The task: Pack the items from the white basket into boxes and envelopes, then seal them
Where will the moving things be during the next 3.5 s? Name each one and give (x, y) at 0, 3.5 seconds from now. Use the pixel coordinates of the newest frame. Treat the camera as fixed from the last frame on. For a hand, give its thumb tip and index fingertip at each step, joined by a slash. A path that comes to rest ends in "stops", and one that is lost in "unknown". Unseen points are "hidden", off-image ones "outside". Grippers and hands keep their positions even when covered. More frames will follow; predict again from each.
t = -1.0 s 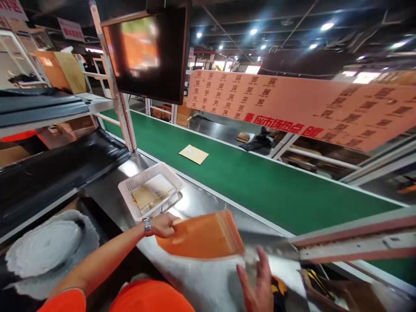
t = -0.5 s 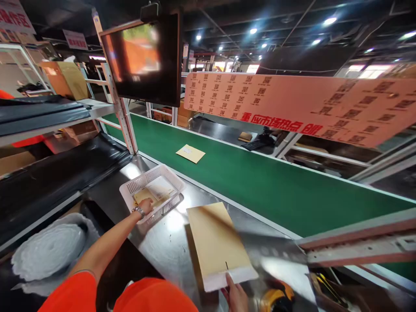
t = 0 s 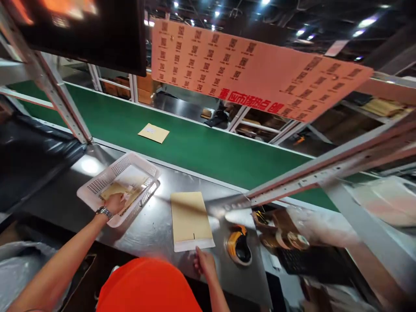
left hand: (129, 199)/(128, 200) (105, 198)/(105, 194)

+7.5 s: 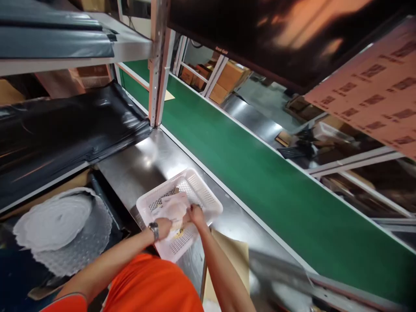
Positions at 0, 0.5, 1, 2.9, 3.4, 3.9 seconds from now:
flat pink and yellow product box: (177, 208) (208, 208) (214, 224) (221, 276) (219, 283) (224, 290)
white packet with gold circle: hidden (172, 223) (177, 212) (229, 268) (225, 271) (232, 277)
left hand: (170, 233)/(169, 231) (167, 214)/(169, 205) (174, 202)/(174, 201) unknown
right hand: (189, 208)/(189, 210) (219, 212)/(219, 213) (227, 230)/(226, 230) (241, 285)/(238, 282) (239, 284)/(237, 282) (242, 287)/(242, 283)

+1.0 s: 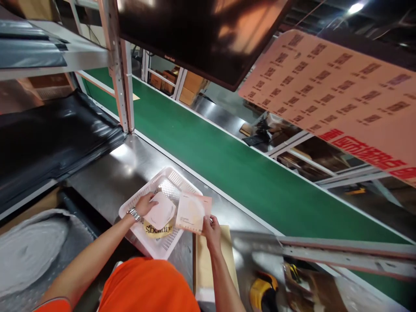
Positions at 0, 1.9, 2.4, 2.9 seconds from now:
flat pink and yellow product box: (194, 213) (208, 260) (208, 267) (211, 272)
white packet with gold circle: (160, 211) (214, 251) (211, 255) (216, 257)
right hand: (205, 215)/(205, 216) (224, 262)/(223, 261) (223, 262)/(223, 262) (225, 263)/(226, 260)

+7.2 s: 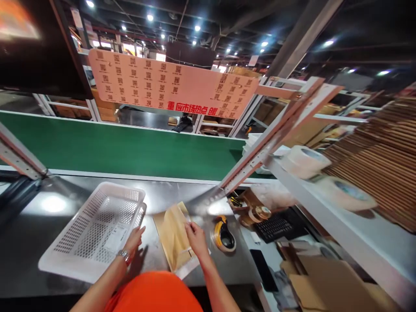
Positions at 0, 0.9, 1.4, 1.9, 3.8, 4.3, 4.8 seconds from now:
white packet with gold circle: hidden (179, 231) (179, 231) (179, 231) (179, 235) (175, 242) (170, 243)
yellow pouch printed 'beauty': (177, 227) (168, 234) (156, 225) (155, 244) (140, 224) stops
left hand: (146, 224)/(143, 229) (164, 240)/(163, 237) (164, 239)/(157, 244) (160, 250)/(158, 257) (155, 242)/(154, 230) unknown
right hand: (185, 223)/(182, 228) (173, 238)/(172, 242) (165, 234)/(168, 241) (158, 243)/(162, 249) (182, 239)/(187, 233) (182, 247)/(179, 228) (173, 268)/(175, 224)

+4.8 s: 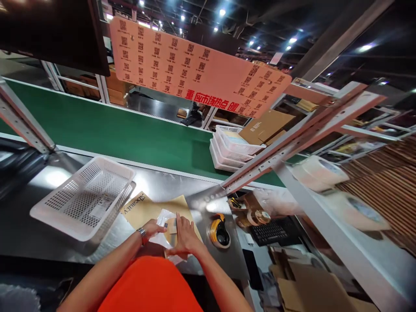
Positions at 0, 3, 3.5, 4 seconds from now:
yellow pouch printed 'beauty': (141, 211) hidden (170, 220) (169, 218)

